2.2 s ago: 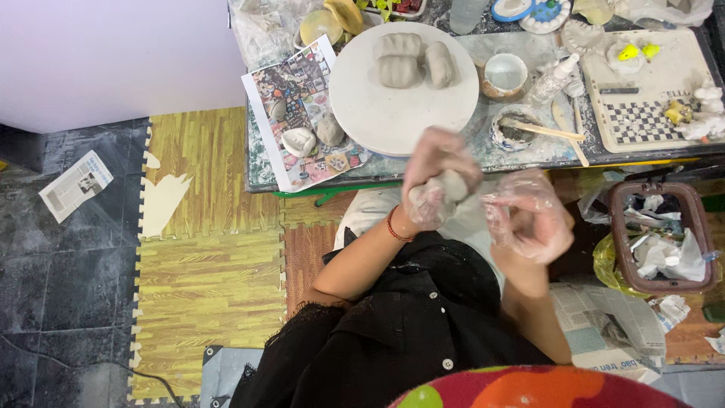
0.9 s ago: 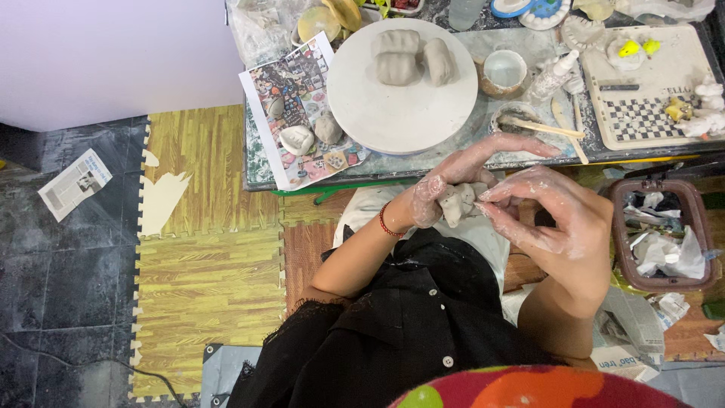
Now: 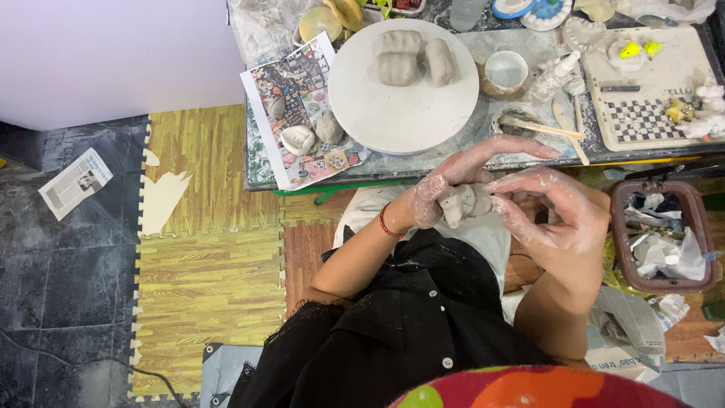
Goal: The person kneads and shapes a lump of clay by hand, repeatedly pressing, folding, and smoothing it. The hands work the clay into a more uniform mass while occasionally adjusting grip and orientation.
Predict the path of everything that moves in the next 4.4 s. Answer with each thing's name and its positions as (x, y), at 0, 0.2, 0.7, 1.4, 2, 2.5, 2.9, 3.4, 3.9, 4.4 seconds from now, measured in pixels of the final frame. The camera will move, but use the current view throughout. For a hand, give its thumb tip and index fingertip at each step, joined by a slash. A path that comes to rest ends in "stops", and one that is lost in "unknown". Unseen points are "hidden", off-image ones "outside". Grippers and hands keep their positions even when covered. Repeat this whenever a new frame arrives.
grey lump of clay: (463, 203) (464, 202) (466, 196) (466, 186) (465, 177) (463, 170) (475, 169) (479, 172) (542, 162) (522, 176)
left hand: (428, 182)/(532, 154) (421, 181)/(535, 150) (435, 168)/(531, 145) (432, 146)/(529, 138) (441, 133)/(520, 127) (448, 123)/(519, 136) (466, 140)/(530, 129) (488, 131)/(483, 180) (441, 114)/(511, 104) (456, 116)/(515, 90)
right hand: (500, 201)/(506, 187) (506, 196)/(505, 184) (529, 189)/(515, 196) (543, 175)/(562, 172) (558, 171)/(586, 171) (559, 176)/(554, 168) (530, 198)/(543, 171) (510, 216)/(526, 152) (592, 153)/(588, 122) (587, 143)/(574, 141)

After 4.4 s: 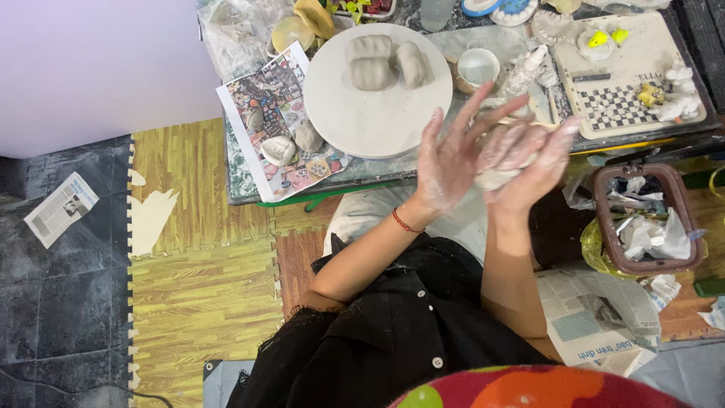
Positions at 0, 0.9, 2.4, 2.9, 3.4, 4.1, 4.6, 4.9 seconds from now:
grey lump of clay: (504, 167) (474, 186) (433, 146) (453, 162) (478, 173) (486, 174) (484, 171) (480, 167)
left hand: (433, 112)/(489, 81) (413, 131)/(522, 102) (379, 106)/(433, 108) (427, 143)/(456, 102) (453, 144)/(481, 107) (482, 152)/(507, 136) (476, 153)/(501, 144) (474, 146)/(502, 135)
right hand: (564, 130)/(553, 128) (466, 187)/(467, 170) (418, 151)/(442, 133) (442, 170)/(445, 158) (479, 173)/(469, 173) (496, 173)/(476, 166) (492, 176)/(475, 165) (491, 172)/(475, 156)

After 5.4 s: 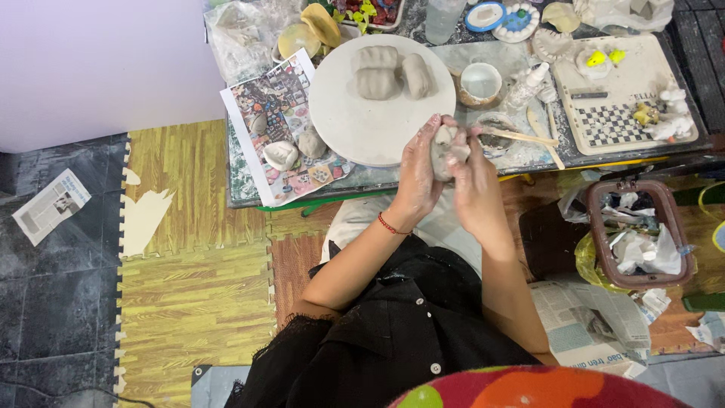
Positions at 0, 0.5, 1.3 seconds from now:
grey lump of clay: (449, 151) (424, 147) (443, 169)
left hand: (431, 123)/(451, 126) (411, 118)/(419, 137) (393, 132)/(421, 103)
right hand: (455, 155)/(455, 133) (424, 170)/(456, 139) (440, 177)/(444, 131)

